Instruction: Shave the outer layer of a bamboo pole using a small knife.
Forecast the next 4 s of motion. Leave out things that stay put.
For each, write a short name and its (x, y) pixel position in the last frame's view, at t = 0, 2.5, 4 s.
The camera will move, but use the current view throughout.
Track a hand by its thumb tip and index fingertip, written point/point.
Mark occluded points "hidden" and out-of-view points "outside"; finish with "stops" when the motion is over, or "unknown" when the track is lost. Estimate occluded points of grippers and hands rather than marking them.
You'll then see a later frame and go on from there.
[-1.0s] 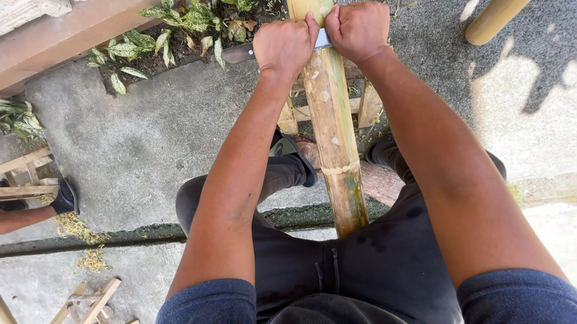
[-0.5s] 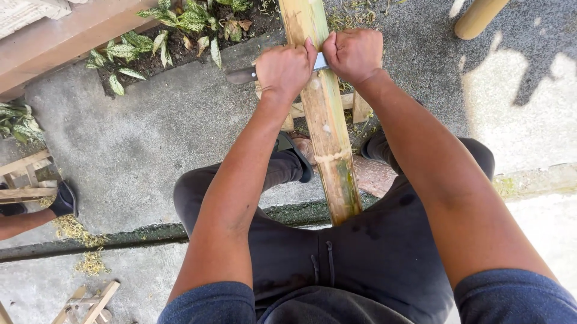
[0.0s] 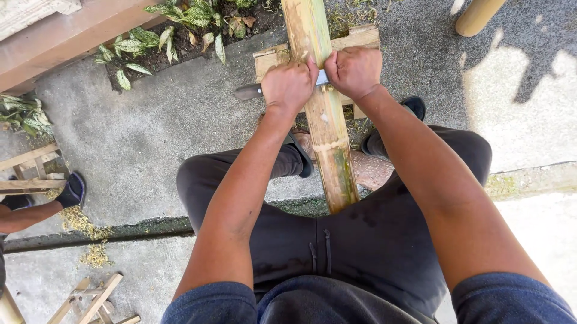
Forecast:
small knife with dark brown handle: (306, 82) (300, 23) (310, 131)
left hand: (311, 59)/(301, 80) outside/(298, 25) (315, 112)/(306, 128)
right hand: (331, 51)/(340, 66) outside/(334, 7) (333, 109)/(340, 122)

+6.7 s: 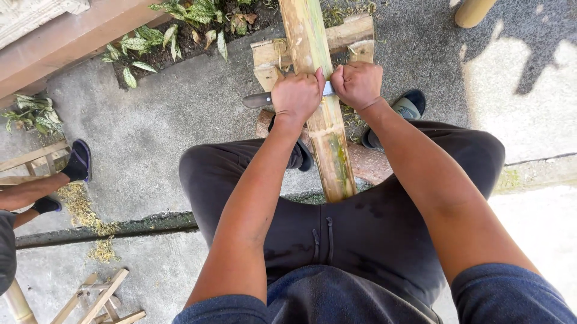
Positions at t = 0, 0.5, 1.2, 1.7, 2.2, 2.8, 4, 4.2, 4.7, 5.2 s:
small knife with dark brown handle: (312, 91) (315, 112) outside outside (307, 53) (314, 120) (295, 10) (295, 1) (297, 15) (303, 53)
left hand: (321, 70)/(308, 89) (322, 90)/(310, 109) outside outside/(301, 2) (320, 30)/(305, 52) (325, 99)/(311, 115) outside/(294, 7) outside/(291, 1) outside/(295, 22) (301, 29)/(300, 62)
right hand: (336, 66)/(343, 81) (336, 86)/(346, 101) outside outside (333, 26)/(342, 43) (339, 94)/(347, 109) outside outside outside (324, 19)/(334, 35)

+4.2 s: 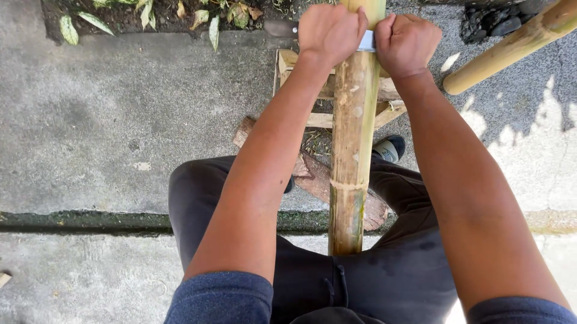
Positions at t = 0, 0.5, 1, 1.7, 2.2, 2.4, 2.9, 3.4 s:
small knife with dark brown handle: (349, 39) (346, 53) (343, 95) (334, 167) (345, 88) (349, 45) (349, 58) (341, 109)
left hand: (363, 9)/(342, 36) (356, 28)/(339, 58) (352, 72)/(334, 102) (342, 151)/(326, 170) (359, 65)/(335, 93) (365, 16)/(342, 46) (362, 31)/(343, 60) (350, 88)/(330, 116)
right hand: (390, 16)/(393, 35) (386, 33)/(388, 53) (380, 73)/(381, 90) (363, 155)/(368, 166) (380, 68)/(384, 87) (387, 20)/(391, 45) (388, 37)/(390, 56) (374, 89)/(378, 107)

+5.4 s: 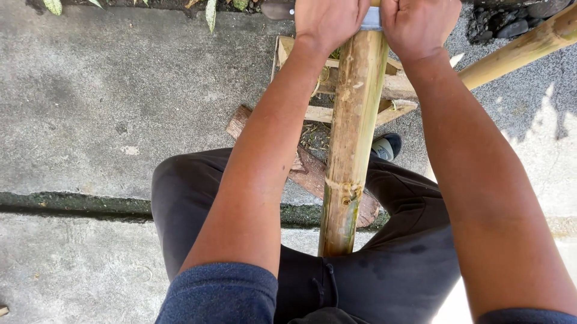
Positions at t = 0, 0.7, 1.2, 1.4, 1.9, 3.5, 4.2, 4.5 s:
small knife with dark brown handle: (355, 17) (357, 32) (354, 57) (354, 68) (342, 127) (357, 14) (349, 59) (344, 88)
left hand: outside/(346, 14) (363, 1)/(345, 28) (361, 29)/(341, 60) (362, 39)/(341, 72) (347, 104)/(328, 131) outside/(349, 9) (355, 31)/(337, 62) (351, 63)/(331, 93)
right hand: outside/(400, 9) (401, 11)/(402, 31) (398, 36)/(398, 57) (397, 48)/(398, 69) (376, 107)/(380, 128) outside/(400, 7) (388, 36)/(391, 58) (379, 68)/(383, 88)

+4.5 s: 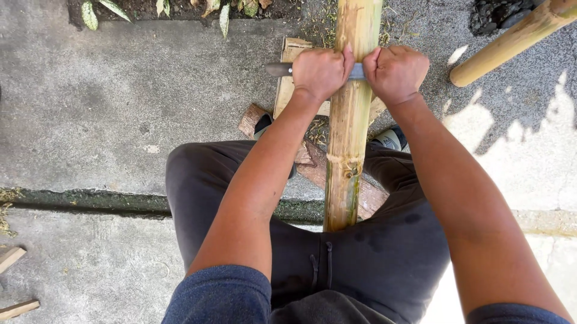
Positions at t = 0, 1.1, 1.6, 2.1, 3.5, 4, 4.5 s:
small knife with dark brown handle: (344, 70) (337, 124) (350, 22) (347, 43) (341, 91) (348, 25) (343, 54)
left hand: (349, 47)/(333, 77) (343, 104)/(327, 127) outside/(341, 21) (352, 16)/(337, 43) (348, 68)/(329, 92) outside/(337, 28) (347, 30)/(330, 60)
right hand: (375, 48)/(380, 67) (364, 107)/(371, 122) outside/(389, 14) (383, 18)/(385, 38) (369, 71)/(375, 88) (384, 4)/(385, 22) (374, 30)/(379, 50)

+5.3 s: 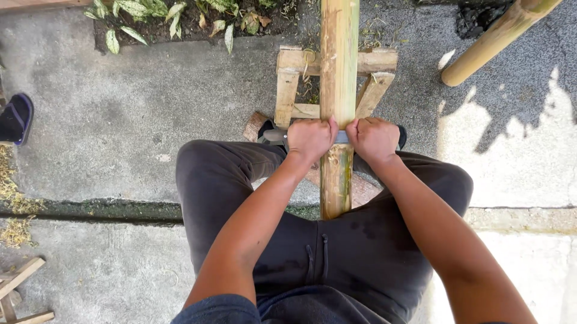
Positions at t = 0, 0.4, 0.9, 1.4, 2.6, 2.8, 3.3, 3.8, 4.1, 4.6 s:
small knife with dark brown handle: (330, 137) (331, 105) (332, 34) (331, 80) (340, 25) (340, 22) (337, 69) (330, 134) (303, 98) (231, 38)
left hand: (334, 119)/(323, 137) (338, 86)/(321, 109) (337, 9)/(322, 37) (334, 59)/(322, 80) (351, 3)/(331, 27) outside/(333, 22) (344, 49)/(326, 72) (330, 113)/(315, 136) (291, 82)/(290, 112) (211, 30)/(231, 56)
right hand: (355, 119)/(361, 131) (353, 85)/(362, 102) (362, 11)/(366, 28) (355, 59)/(361, 74) (369, 3)/(372, 22) (369, 3)/(371, 21) (362, 49)/(367, 63) (359, 123)/(366, 128) (398, 105)/(405, 98) (375, 99)/(387, 99)

